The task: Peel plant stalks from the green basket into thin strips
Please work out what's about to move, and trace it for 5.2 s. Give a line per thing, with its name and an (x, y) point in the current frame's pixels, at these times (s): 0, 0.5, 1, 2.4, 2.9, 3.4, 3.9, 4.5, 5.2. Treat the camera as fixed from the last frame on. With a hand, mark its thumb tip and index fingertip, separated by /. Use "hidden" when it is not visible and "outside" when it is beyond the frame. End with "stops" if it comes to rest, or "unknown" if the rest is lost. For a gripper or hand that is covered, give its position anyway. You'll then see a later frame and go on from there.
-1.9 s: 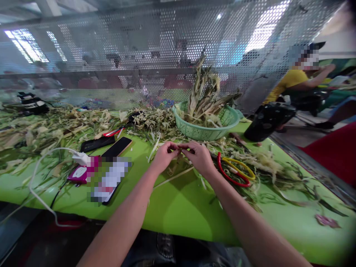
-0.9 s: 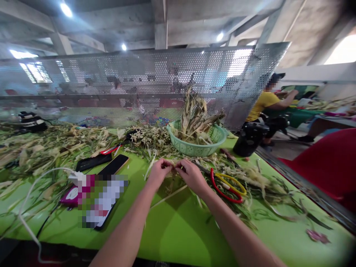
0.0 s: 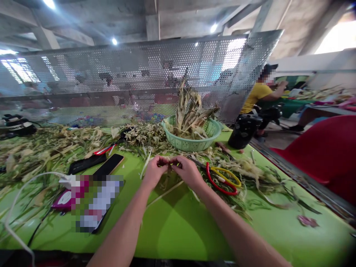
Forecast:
left hand: (170, 166)/(168, 163) (168, 167)/(170, 163) (168, 166)/(170, 162) (169, 165)/(169, 164) (168, 163)/(166, 163) (168, 163)/(168, 167) (163, 159)/(163, 163) (172, 164)/(171, 162) (172, 164)/(173, 164)
right hand: (174, 166)/(170, 164) (174, 167)/(172, 167) (173, 166)/(170, 163) (175, 165)/(174, 165) (176, 161)/(175, 163) (174, 162)/(174, 166) (173, 161)/(174, 165) stops

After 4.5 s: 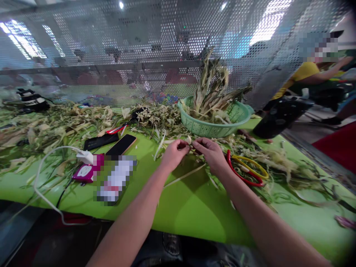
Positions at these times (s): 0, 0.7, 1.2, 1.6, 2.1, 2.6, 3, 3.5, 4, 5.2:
small pale knotted husk strip: (189, 144) (191, 147) (192, 144) (190, 146) (192, 146) (194, 144) (197, 144) (199, 144) (198, 143) (197, 140)
left hand: (191, 148)/(189, 146) (191, 148)/(191, 148) (192, 148)/(190, 145) (191, 150)/(190, 148) (192, 150)/(190, 147) (191, 147)/(191, 149) (194, 148)/(194, 151) (199, 156)/(193, 152) (195, 155)/(193, 151) (193, 149)/(192, 151)
right hand: (193, 142)/(193, 145) (193, 143)/(193, 146) (195, 142)/(194, 144) (190, 146)/(193, 146) (192, 144)/(196, 145) (196, 142)/(198, 140) (201, 139)/(203, 140) (202, 138)/(203, 139) (203, 138)/(204, 138) (202, 135)/(206, 134)

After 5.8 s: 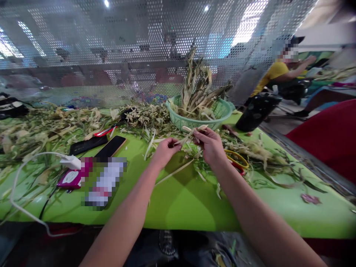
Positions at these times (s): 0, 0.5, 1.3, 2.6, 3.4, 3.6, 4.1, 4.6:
small pale knotted husk strip: (189, 135) (188, 134) (189, 134) (168, 135) (168, 135) (168, 136) (166, 138) (161, 139)
left hand: (183, 147)/(180, 145) (182, 150)/(179, 145) (186, 144)/(183, 143) (172, 135)/(170, 137) (173, 137)/(172, 138) (173, 138)/(171, 137) (173, 141)/(171, 139) (169, 140)/(166, 138)
right hand: (193, 131)/(196, 131) (193, 131)/(196, 130) (194, 131)/(197, 130) (175, 147)/(178, 148) (176, 146)/(178, 148) (176, 150)/(176, 145) (180, 144)/(180, 142) (182, 139)/(182, 141)

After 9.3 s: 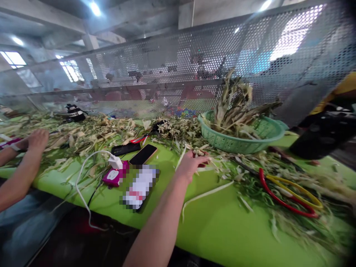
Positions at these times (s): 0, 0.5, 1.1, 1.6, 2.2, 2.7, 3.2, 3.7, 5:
small pale knotted husk strip: (199, 154) (196, 153) (201, 157) (213, 159) (212, 156) (219, 156) (218, 157) (215, 156) (222, 157)
left hand: (211, 159)/(208, 155) (210, 158)/(204, 152) (209, 157)/(205, 154) (221, 169)/(219, 167) (212, 159)/(208, 157) (214, 158)/(211, 155) (218, 160)/(214, 159) (216, 160)/(211, 157) (221, 169)/(218, 162)

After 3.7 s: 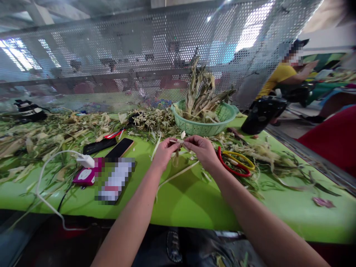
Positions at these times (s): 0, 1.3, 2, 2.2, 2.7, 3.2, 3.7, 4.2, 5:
scissors with red and yellow handles: (228, 158) (228, 158) (228, 158) (228, 158) (227, 156) (230, 153) (226, 152) (222, 152) (205, 158)
left hand: (181, 143)/(179, 142) (186, 150)/(184, 145) (184, 143)/(182, 143) (183, 141)/(180, 140) (177, 139)/(176, 138) (177, 139)/(175, 137) (176, 137)/(176, 137) (177, 135)/(175, 136) (178, 138)/(177, 138)
right hand: (183, 142)/(185, 144) (187, 138)/(189, 142) (184, 143)/(186, 145) (184, 144)/(186, 146) (234, 158)/(229, 150) (232, 158)/(226, 145) unknown

